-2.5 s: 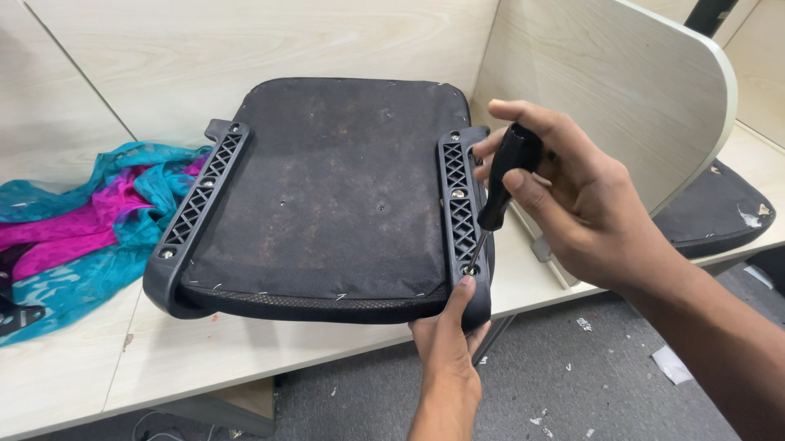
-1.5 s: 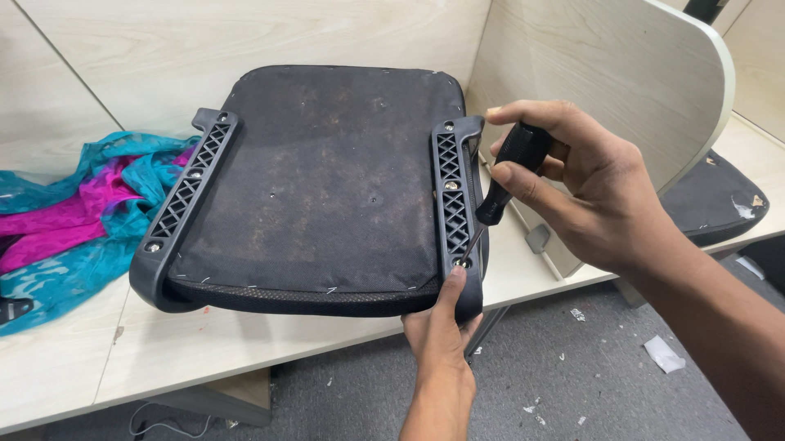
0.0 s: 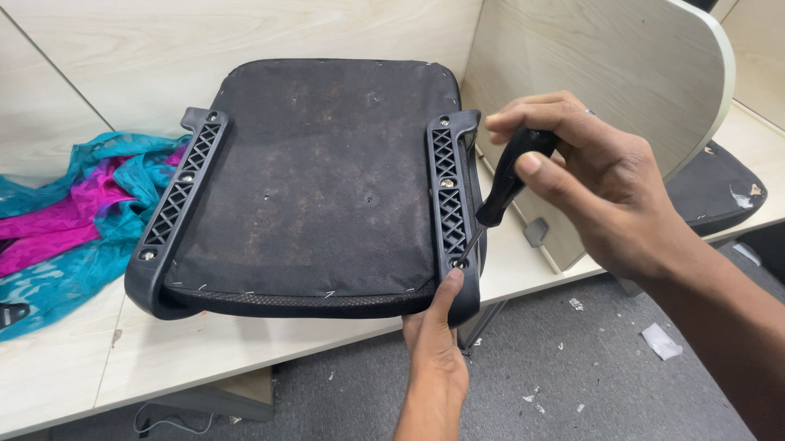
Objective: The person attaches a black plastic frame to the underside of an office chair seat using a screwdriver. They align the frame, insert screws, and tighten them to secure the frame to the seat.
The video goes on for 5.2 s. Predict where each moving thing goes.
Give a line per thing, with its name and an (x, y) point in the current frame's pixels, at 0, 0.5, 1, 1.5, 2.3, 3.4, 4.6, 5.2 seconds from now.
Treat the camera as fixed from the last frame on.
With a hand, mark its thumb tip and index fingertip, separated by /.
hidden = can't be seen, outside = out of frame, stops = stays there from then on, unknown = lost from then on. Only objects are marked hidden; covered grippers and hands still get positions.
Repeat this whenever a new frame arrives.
black-handled screwdriver: (504, 189) (501, 193) (490, 209) (497, 202) (504, 211) (495, 202) (510, 201) (512, 201)
small silver screw: (457, 263) (460, 265) (460, 276) (468, 281) (475, 285) (467, 279) (463, 277) (460, 275)
left hand: (462, 279)/(438, 275) (461, 279)/(439, 280) (458, 284)/(431, 283) (460, 283)/(434, 283) (463, 283)/(443, 278) (465, 276)/(457, 274) (464, 272)/(460, 277) (463, 276)/(449, 279)
right hand: (516, 175)/(491, 134) (499, 183)/(482, 131) (495, 204)/(466, 157) (517, 182)/(487, 139) (499, 186)/(480, 151) (508, 185)/(476, 129) (514, 174)/(495, 141) (533, 190)/(511, 127)

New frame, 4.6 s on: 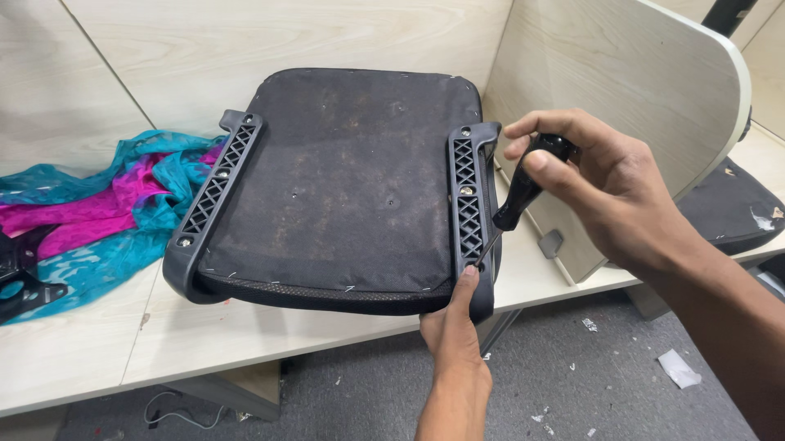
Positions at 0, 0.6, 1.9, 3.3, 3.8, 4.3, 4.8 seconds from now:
left hand: (476, 268)/(471, 275) (474, 272)/(460, 277) (476, 270)/(452, 276) (478, 271)/(470, 276) stops
right hand: (526, 170)/(509, 140) (543, 185)/(524, 126) (534, 172)/(514, 117) (534, 182)/(510, 120) (518, 188)/(492, 115) (531, 179)/(506, 125) (515, 188)/(492, 138)

